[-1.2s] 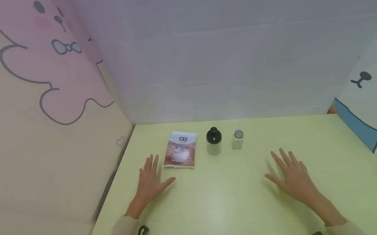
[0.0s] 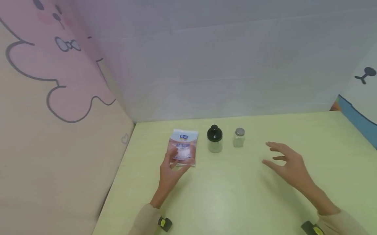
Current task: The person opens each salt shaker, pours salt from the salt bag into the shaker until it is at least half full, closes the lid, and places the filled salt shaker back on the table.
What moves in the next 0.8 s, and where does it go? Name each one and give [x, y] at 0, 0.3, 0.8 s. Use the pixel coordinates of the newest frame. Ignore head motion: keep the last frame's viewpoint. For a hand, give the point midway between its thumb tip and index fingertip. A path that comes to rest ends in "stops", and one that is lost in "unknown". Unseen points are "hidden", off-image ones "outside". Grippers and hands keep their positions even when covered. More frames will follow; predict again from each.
left hand: [182, 156] [187, 154] [195, 149]
right hand: [264, 153] [258, 148] [246, 138]

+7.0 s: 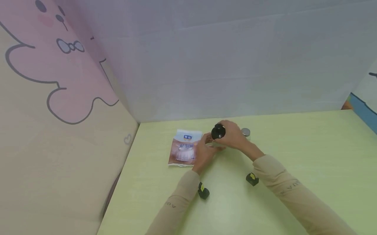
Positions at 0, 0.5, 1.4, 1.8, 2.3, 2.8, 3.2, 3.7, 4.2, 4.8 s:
black jar lid with knob: [219, 132] [221, 131] [232, 134] [241, 141] [254, 146] [266, 155] [273, 165] [278, 172] [279, 173] [280, 175]
right hand: [216, 133] [218, 131] [227, 136] [237, 142] [251, 148] [262, 156] [268, 166] [273, 174] [274, 175] [278, 172]

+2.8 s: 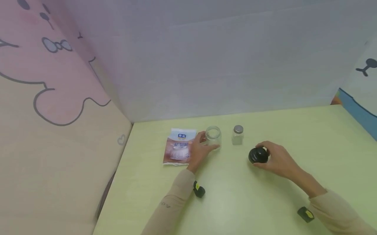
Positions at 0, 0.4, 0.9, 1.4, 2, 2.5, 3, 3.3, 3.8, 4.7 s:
black jar lid with knob: [258, 155] [265, 165] [270, 172] [272, 173] stops
left hand: [212, 138] [212, 139] [211, 139] [212, 139] [210, 136] [209, 128] [221, 122] [229, 122] [237, 126] [240, 132]
right hand: [254, 157] [261, 166] [265, 174] [267, 175] [270, 172] [282, 152] [283, 131] [275, 124] [264, 116] [241, 126]

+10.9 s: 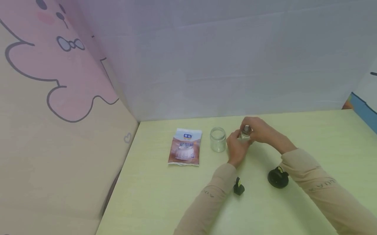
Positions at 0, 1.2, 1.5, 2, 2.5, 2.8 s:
small silver shaker cap: [247, 129] [270, 136] [276, 146] [281, 154] [280, 157] [282, 162]
left hand: [247, 134] [250, 131] [252, 128] [253, 125] [246, 118] [234, 115]
right hand: [247, 131] [266, 136] [275, 148] [280, 158] [278, 158] [263, 152]

